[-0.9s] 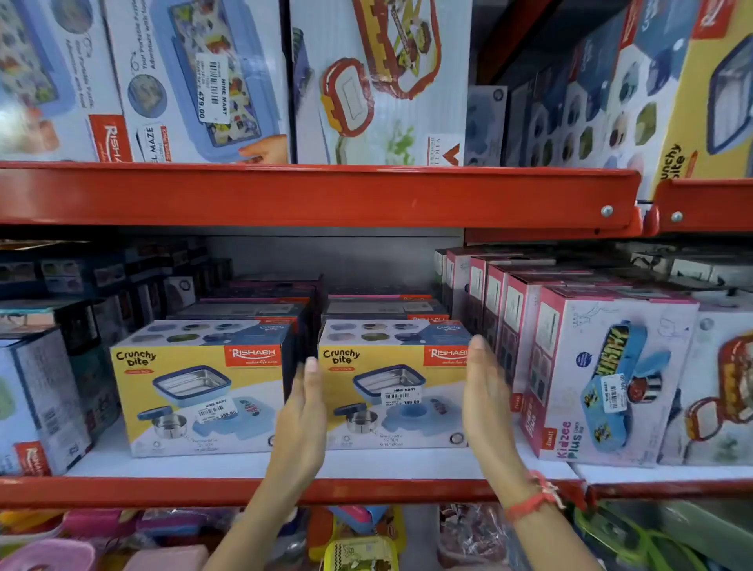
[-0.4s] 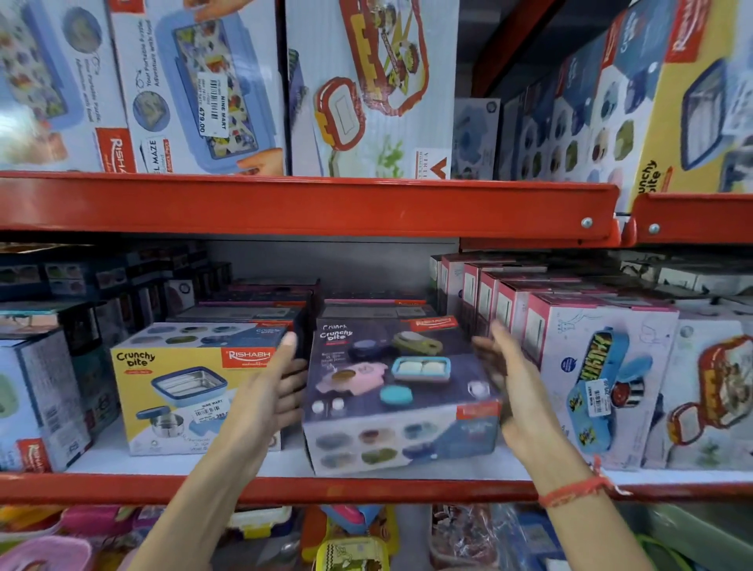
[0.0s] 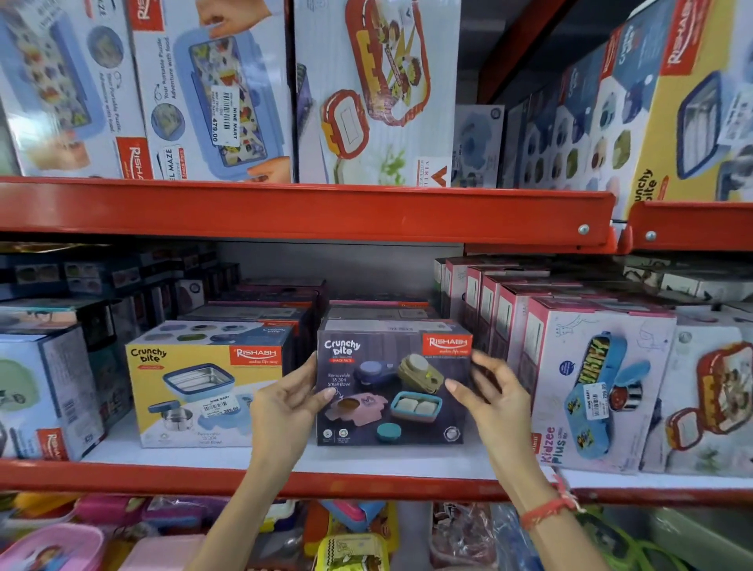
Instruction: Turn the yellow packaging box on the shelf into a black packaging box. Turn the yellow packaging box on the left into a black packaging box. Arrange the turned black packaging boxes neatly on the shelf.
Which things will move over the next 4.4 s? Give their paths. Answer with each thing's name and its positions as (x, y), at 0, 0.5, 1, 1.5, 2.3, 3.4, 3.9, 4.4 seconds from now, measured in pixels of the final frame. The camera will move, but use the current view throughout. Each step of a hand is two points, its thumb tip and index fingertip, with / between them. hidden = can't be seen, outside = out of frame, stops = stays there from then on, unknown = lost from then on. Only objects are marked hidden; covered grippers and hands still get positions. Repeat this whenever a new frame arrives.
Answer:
yellow and black Crunchy Bite box: (393, 385) (389, 392) (389, 392) (389, 392) (389, 392) (389, 392) (396, 392) (387, 411)
yellow and black Crunchy Bite box: (208, 384) (208, 384) (199, 387) (189, 369) (191, 390) (187, 405) stops
left hand: (329, 399)/(316, 359) (298, 402)/(295, 366) (96, 349)/(136, 364) (95, 354)/(111, 339) (26, 389)/(115, 365) (120, 418)/(182, 398) unknown
right hand: (452, 392)/(465, 362) (433, 391)/(461, 364) (265, 341)/(264, 354) (242, 331)/(258, 324) (245, 367)/(291, 353) (351, 403)/(338, 387) (459, 377)/(472, 365) (472, 411)/(472, 383)

